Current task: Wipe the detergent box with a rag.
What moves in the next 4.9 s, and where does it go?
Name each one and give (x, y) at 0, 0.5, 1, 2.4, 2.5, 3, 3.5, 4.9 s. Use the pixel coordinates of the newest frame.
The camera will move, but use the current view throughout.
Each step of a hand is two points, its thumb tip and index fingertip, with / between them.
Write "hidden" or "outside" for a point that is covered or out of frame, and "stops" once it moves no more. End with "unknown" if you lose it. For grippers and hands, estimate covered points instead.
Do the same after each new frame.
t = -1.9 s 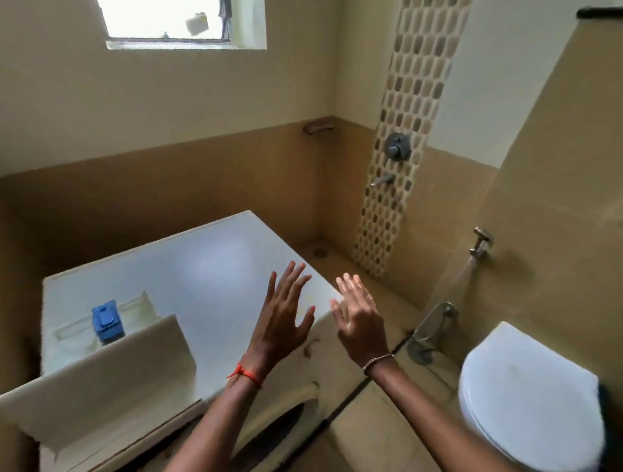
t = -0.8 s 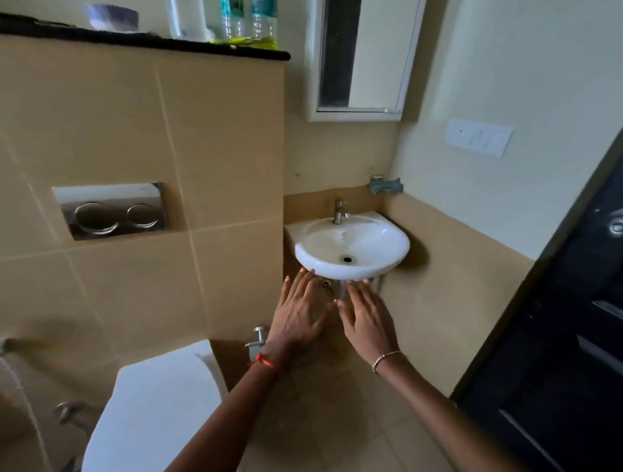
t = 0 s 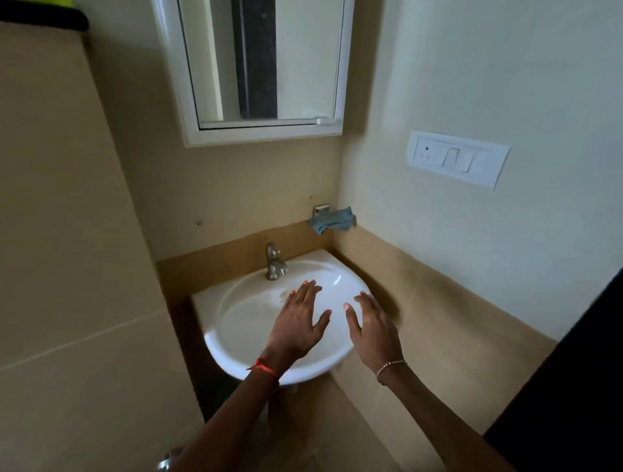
blue-grey rag: (332, 220) (332, 220) (332, 219) (241, 306) (201, 379) hidden hidden hidden
left hand: (329, 305)/(320, 281) (337, 232)/(322, 220) (321, 216)/(310, 220) (212, 317)/(218, 310) (161, 405)/(168, 395) unknown
right hand: (347, 307)/(355, 296) (353, 233)/(355, 235) (345, 212)/(347, 220) (255, 283)/(253, 275) (211, 349)/(210, 339) unknown

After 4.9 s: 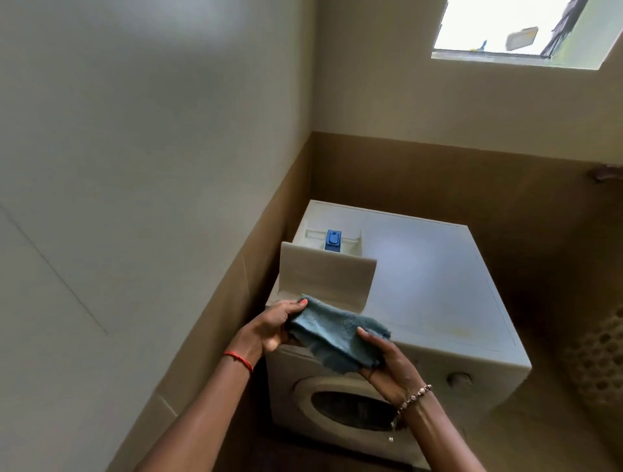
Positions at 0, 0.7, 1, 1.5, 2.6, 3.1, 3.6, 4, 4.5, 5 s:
blue-grey rag: (337, 334) (346, 242) (338, 257) (333, 255) (342, 258) (311, 254) (296, 262) (296, 272) (310, 283) (341, 289)
left hand: (310, 303)/(317, 309) (282, 236)/(284, 232) (287, 243)/(292, 241) (287, 244)/(293, 244) (288, 243)/(294, 245) (279, 228)/(297, 248) (290, 230)/(295, 255) (295, 250)/(296, 252) stops
right hand: (354, 333)/(344, 325) (335, 269)/(334, 248) (311, 292)/(325, 263) (319, 261)/(332, 241) (326, 277)/(332, 254) (299, 272)/(294, 254) (296, 277)/(278, 266) (295, 291)/(275, 283) (320, 296)/(297, 293) (348, 305)/(328, 296)

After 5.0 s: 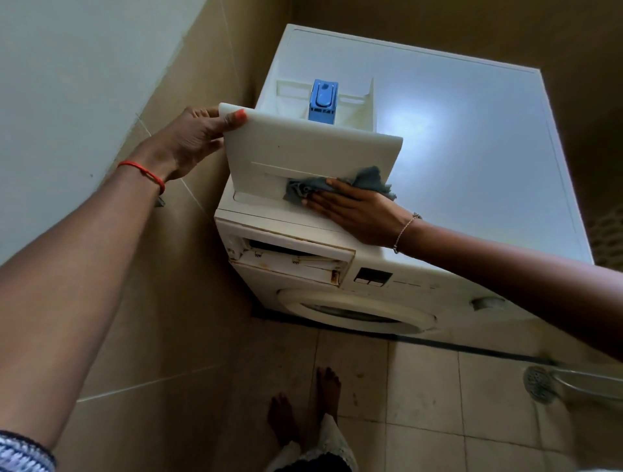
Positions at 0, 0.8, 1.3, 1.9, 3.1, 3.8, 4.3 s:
blue-grey rag: (336, 186) (383, 181) (376, 129) (383, 192) (426, 164) (373, 111) (317, 108)
white detergent drawer with blue insert: (316, 135) (317, 137) (317, 136) (317, 137) (339, 129) (330, 138) (333, 142)
left hand: (243, 114)/(253, 117) (247, 119)/(261, 128) (246, 119)/(259, 127) (245, 123)/(254, 130) (312, 120)/(263, 101) (291, 117)/(275, 77) (284, 76)/(270, 66)
right hand: (345, 211)/(314, 197) (405, 185)/(363, 191) (396, 176)/(394, 120) (360, 202)/(390, 166) (431, 165)/(415, 147) (363, 112)/(357, 86) (283, 129)/(286, 72)

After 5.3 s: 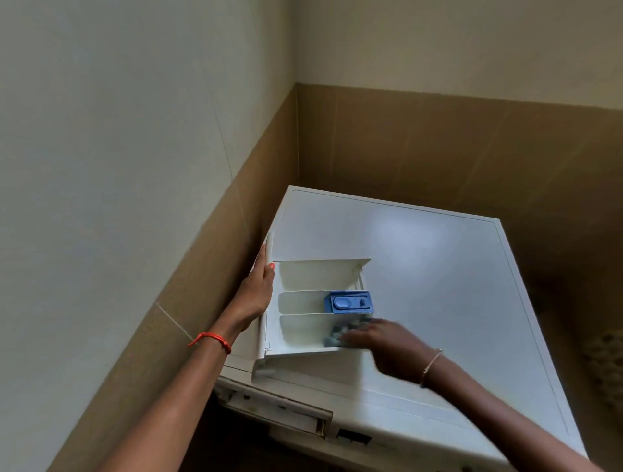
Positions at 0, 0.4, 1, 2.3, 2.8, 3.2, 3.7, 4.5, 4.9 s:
blue-grey rag: (346, 332) (357, 246) (294, 274) (363, 253) (290, 296) (307, 293) (347, 297) (283, 315) (313, 315)
right hand: (372, 336)/(333, 328) (360, 232)/(345, 230) (281, 259)/(273, 250) (368, 246)/(354, 235) (290, 287)/(285, 281) (300, 287)/(300, 286) (342, 282)/(341, 283) (287, 317)/(280, 292) (321, 321)/(312, 303)

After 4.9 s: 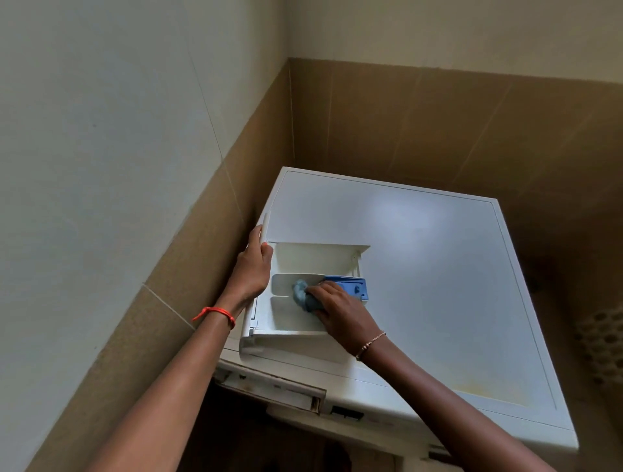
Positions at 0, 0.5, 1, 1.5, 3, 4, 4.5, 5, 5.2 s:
blue-grey rag: (306, 297) (386, 291) (304, 330) (370, 333) (391, 291) (304, 271) (378, 266) (412, 292) (411, 308)
white detergent drawer with blue insert: (304, 289) (308, 287) (305, 291) (306, 291) (323, 257) (321, 275) (315, 277) (323, 301) (318, 310)
left hand: (267, 239)/(267, 221) (266, 239)/(266, 220) (266, 240)/(268, 222) (266, 242)/(267, 223) (265, 305)/(263, 230) (263, 328)/(258, 251) (261, 334)/(257, 255) (226, 249)/(250, 246) (254, 266)/(272, 261)
right hand: (314, 303)/(305, 285) (390, 287)/(382, 273) (280, 364)/(275, 333) (376, 349)/(367, 328) (409, 279)/(398, 264) (260, 262)/(269, 233) (356, 274)/(357, 248) (420, 280)/(408, 285) (419, 301)/(404, 286)

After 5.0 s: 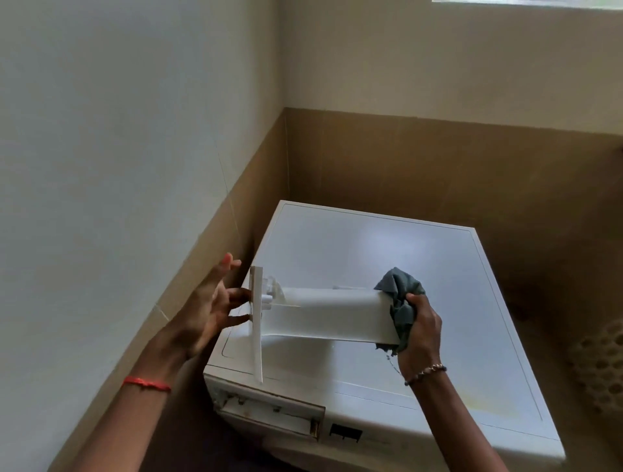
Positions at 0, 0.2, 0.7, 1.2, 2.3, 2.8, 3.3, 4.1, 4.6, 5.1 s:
blue-grey rag: (399, 306) (400, 321) (409, 330) (403, 320) (326, 318) (355, 330) (335, 282) (328, 299) (357, 273) (293, 275)
white detergent drawer with blue insert: (321, 314) (316, 323) (313, 314) (304, 316) (303, 314) (304, 315) (307, 319) stops
left hand: (237, 267)/(256, 267) (261, 282)/(276, 279) (266, 323)/(271, 291) (262, 328)/(268, 293) (257, 285)/(266, 277) (257, 286)/(267, 276) (258, 290)/(260, 273) (255, 291)/(257, 264) (257, 292)/(256, 267) (256, 293)/(253, 268)
right hand: (406, 295)/(395, 299) (406, 314)/(392, 301) (422, 304)/(413, 304) (416, 303)/(415, 298) (302, 328)/(302, 306) (362, 339)/(351, 314) (335, 270)/(326, 262) (333, 312)/(325, 289) (349, 250)/(342, 252) (291, 270)/(293, 277)

